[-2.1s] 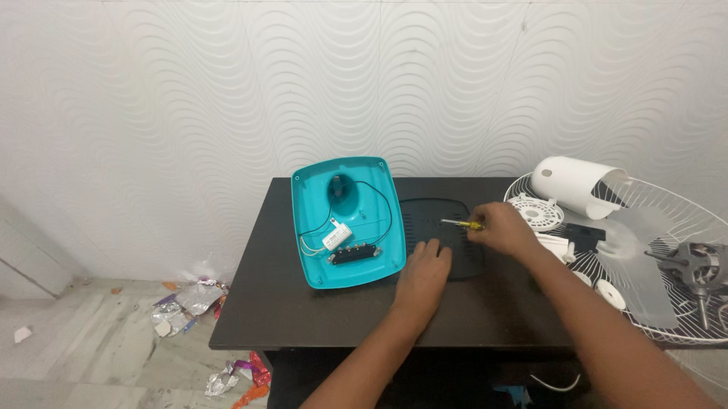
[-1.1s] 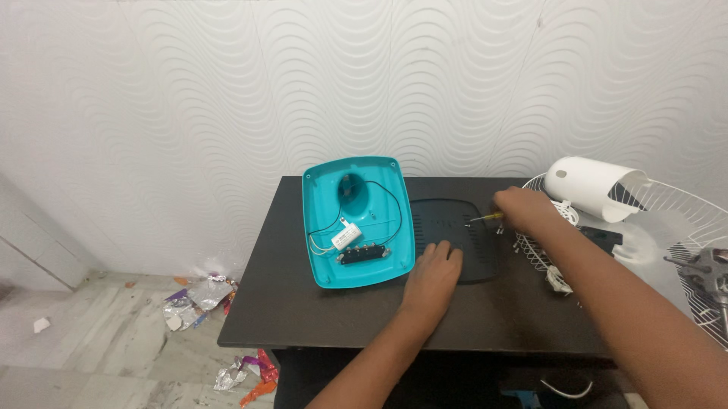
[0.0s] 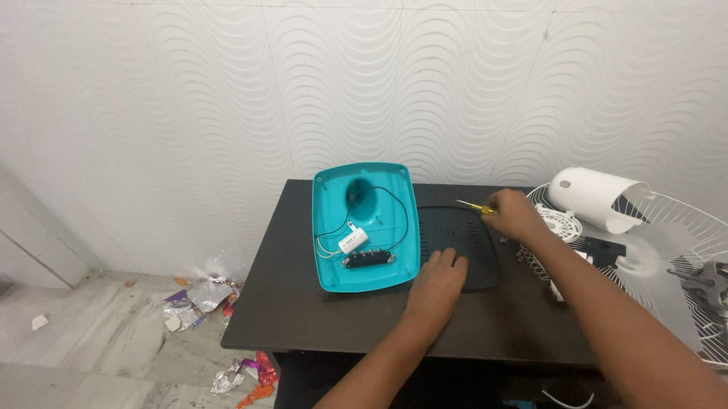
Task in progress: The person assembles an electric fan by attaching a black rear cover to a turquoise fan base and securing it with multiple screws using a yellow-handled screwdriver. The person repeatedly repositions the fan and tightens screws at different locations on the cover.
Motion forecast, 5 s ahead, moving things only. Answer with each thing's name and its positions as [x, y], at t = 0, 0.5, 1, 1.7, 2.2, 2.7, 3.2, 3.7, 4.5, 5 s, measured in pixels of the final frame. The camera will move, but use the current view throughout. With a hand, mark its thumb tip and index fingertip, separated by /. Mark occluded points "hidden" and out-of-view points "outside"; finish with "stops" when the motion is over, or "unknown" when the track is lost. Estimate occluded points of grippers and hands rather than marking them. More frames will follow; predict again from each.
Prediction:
turquoise fan base: [365, 226] [365, 226] [365, 226] [369, 219] [375, 224] [374, 228] [375, 228] [377, 228] [381, 228] [372, 230]
yellow-handled screwdriver: [482, 209] [492, 214] [489, 208] [403, 270] [412, 267] [405, 229] [393, 229] [384, 233] [401, 225] [411, 220]
left hand: [454, 279]/[461, 266] [452, 280]/[460, 267] [465, 265]/[471, 250] [320, 233]/[314, 216] [328, 254]/[332, 222] [363, 261]/[349, 236] [360, 259]/[353, 241] [356, 259]/[355, 237] [357, 260]/[358, 235] [348, 257]/[342, 227]
right hand: [486, 218]/[488, 208] [494, 222]/[497, 215] [478, 218]/[487, 205] [399, 276]/[396, 261] [410, 275]/[408, 259] [405, 238]/[398, 225] [398, 245]/[383, 230] [402, 249]/[378, 229] [372, 235]/[392, 248] [406, 223]/[403, 214]

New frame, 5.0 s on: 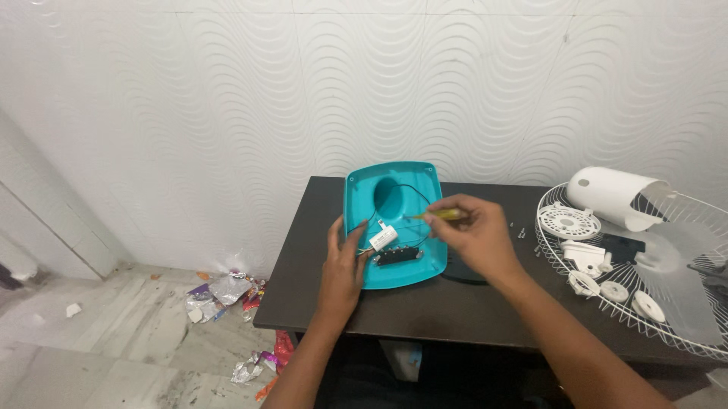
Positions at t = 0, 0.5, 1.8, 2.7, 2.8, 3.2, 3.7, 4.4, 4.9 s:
black vented cover: [465, 240] [473, 245] [501, 165] [405, 214] [403, 216] [408, 246] [413, 255] [392, 210] [396, 217]
yellow-handled screwdriver: [435, 215] [478, 283] [563, 235] [474, 242] [472, 243] [483, 249] [500, 215] [468, 250] [466, 252]
left hand: [372, 250]/[366, 221] [368, 250]/[360, 217] [371, 251]/[362, 221] [371, 238]/[359, 245] [369, 242]/[357, 248] [356, 232]/[352, 242] [382, 198]/[366, 175] [352, 238]/[339, 216] [347, 247]/[344, 227]
right hand: [429, 216]/[426, 209] [480, 293]/[479, 275] [543, 207]/[553, 221] [445, 241]/[449, 229] [444, 241]/[448, 229] [459, 241]/[457, 232] [471, 208]/[460, 205] [441, 244]/[441, 237] [442, 246]/[443, 240]

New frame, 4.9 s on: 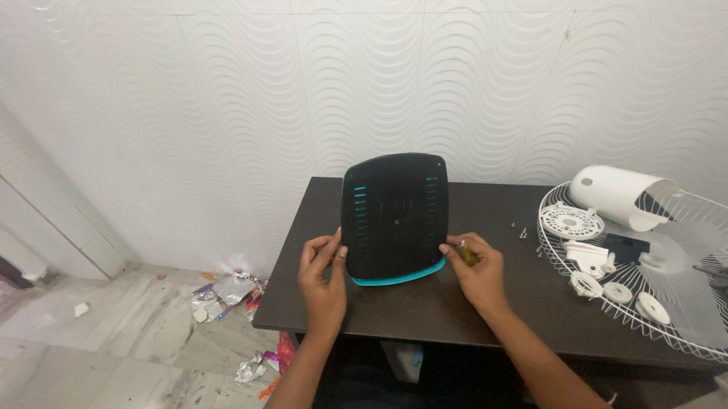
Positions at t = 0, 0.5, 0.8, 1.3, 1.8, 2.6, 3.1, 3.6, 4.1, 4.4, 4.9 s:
turquoise fan base: [394, 224] [394, 224] [394, 224] [393, 223] [395, 225] [401, 230] [401, 232] [403, 236] [401, 239] hidden hidden
black vented cover: [395, 218] [396, 216] [395, 218] [394, 220] [395, 222] [400, 229] [401, 232] [404, 238] [402, 241] [385, 222] [401, 228]
yellow-handled screwdriver: [468, 253] [473, 253] [471, 253] [466, 252] [456, 255] [461, 257] [468, 234] [455, 199] [451, 197] [461, 242] [467, 258]
left hand: [346, 249]/[343, 229] [346, 251]/[342, 233] [348, 251]/[345, 235] [348, 249]/[338, 229] [360, 257]/[347, 233] [359, 226]/[354, 224] [355, 189]/[358, 193] [356, 192]/[363, 195] [381, 206]/[372, 207] [354, 187]/[353, 197] [382, 207]/[369, 201]
right hand: [442, 247]/[444, 241] [446, 246]/[450, 238] [447, 247]/[448, 235] [442, 249]/[446, 237] [437, 255]/[447, 236] [442, 258]/[445, 241] [445, 234]/[456, 222] [435, 187]/[435, 205] [428, 185]/[444, 216] [437, 245]/[432, 234] [441, 255]/[442, 253]

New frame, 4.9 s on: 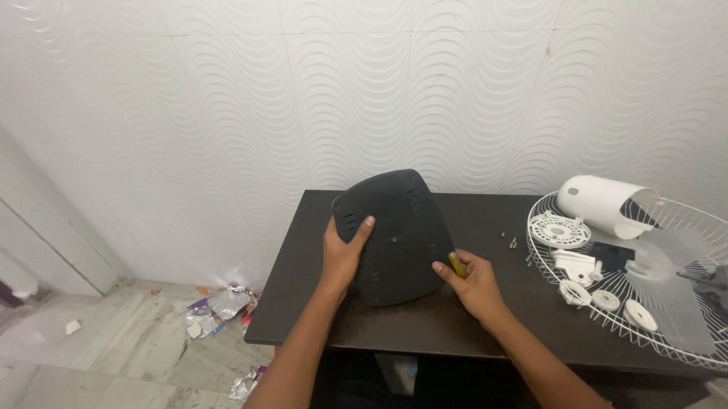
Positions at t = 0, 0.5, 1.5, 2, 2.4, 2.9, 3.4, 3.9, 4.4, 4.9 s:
turquoise fan base: hidden hidden hidden hidden hidden [405, 224] [400, 225] [392, 237] [385, 237] [378, 238]
black vented cover: [394, 237] [409, 224] [409, 227] [411, 227] [408, 230] [407, 247] [405, 250] [394, 244] [383, 240] [380, 238]
yellow-handled screwdriver: [458, 266] [471, 257] [464, 263] [463, 263] [466, 260] [464, 266] [464, 268] [462, 273] [483, 263] [473, 262]
left hand: [373, 217]/[362, 211] [403, 296]/[347, 220] [394, 285]/[373, 242] [397, 288]/[377, 244] [395, 279]/[369, 240] [389, 276]/[367, 234] [381, 262]/[361, 230] [366, 253]/[359, 233] [354, 246]/[353, 236] [358, 247]/[352, 245]
right hand: [433, 264]/[435, 262] [445, 254]/[450, 264] [439, 260]/[442, 262] [435, 260]/[441, 274] [437, 261]/[452, 242] [439, 266]/[454, 239] [437, 267]/[452, 241] [431, 273]/[445, 241] [465, 249]/[452, 247] [455, 251]/[447, 259]

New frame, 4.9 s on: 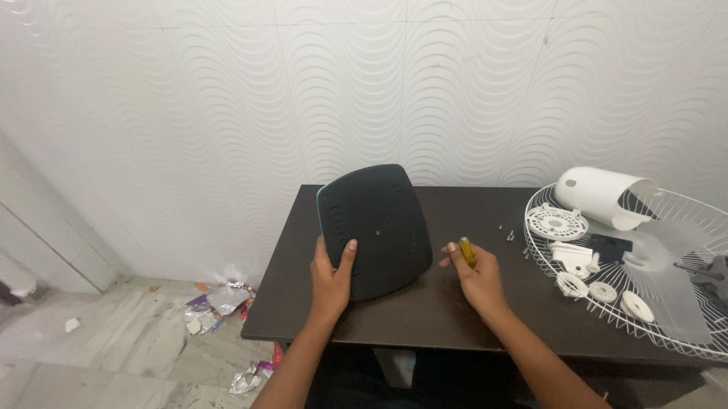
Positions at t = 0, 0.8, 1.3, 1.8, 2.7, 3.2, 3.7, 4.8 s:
turquoise fan base: [373, 232] [378, 225] [378, 224] [380, 225] [379, 224] [379, 224] [379, 224] [401, 203]
black vented cover: [375, 232] [384, 225] [383, 225] [387, 225] [384, 224] [386, 224] [384, 224] [411, 201]
yellow-handled screwdriver: [469, 254] [514, 232] [502, 227] [496, 226] [486, 233] [473, 247] [472, 251] [443, 263]
small metal screw: [500, 227] [500, 227] hidden hidden [446, 229] [446, 236] [439, 241] [417, 267]
left hand: [353, 242]/[347, 239] [373, 255]/[350, 232] [375, 257]/[345, 228] [377, 258]/[352, 231] [376, 256]/[350, 228] [375, 257]/[350, 228] [375, 259]/[349, 230] [399, 238]/[374, 216]
right hand: [451, 244]/[443, 252] [516, 237]/[515, 226] [513, 228]/[508, 220] [508, 227]/[505, 223] [454, 233]/[452, 226] [449, 240]/[446, 232] [442, 248]/[442, 237] [418, 269]/[420, 262]

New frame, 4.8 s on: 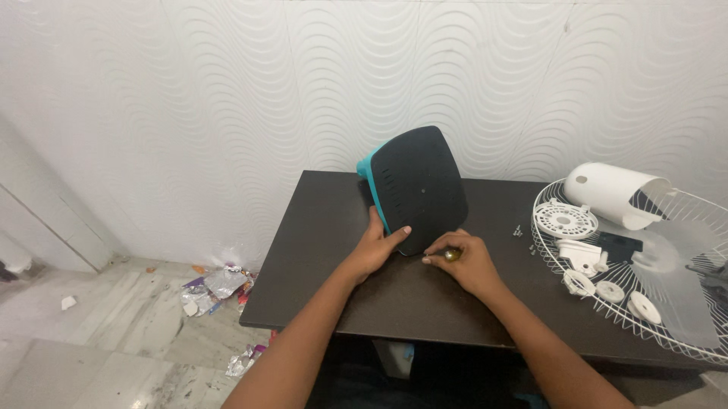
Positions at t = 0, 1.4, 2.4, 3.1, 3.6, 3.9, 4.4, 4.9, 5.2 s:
turquoise fan base: [409, 192] [406, 191] [406, 190] [398, 188] stops
black vented cover: [420, 191] [416, 190] [416, 189] [410, 186] stops
yellow-handled screwdriver: [452, 254] [425, 259] [424, 260] [431, 242] [431, 253] stops
small metal screw: [424, 258] [400, 252] [400, 250] [397, 245] stops
left hand: [407, 228]/[381, 205] [404, 227]/[386, 211] [404, 224]/[386, 208] [397, 222]/[379, 206] stops
right hand: [425, 260]/[428, 253] [404, 255]/[411, 251] [405, 250]/[414, 241] [431, 245]/[430, 234] [429, 253]/[426, 247] [428, 251]/[425, 246] [427, 249]/[424, 242] [416, 256]/[421, 249] [416, 254]/[427, 249]

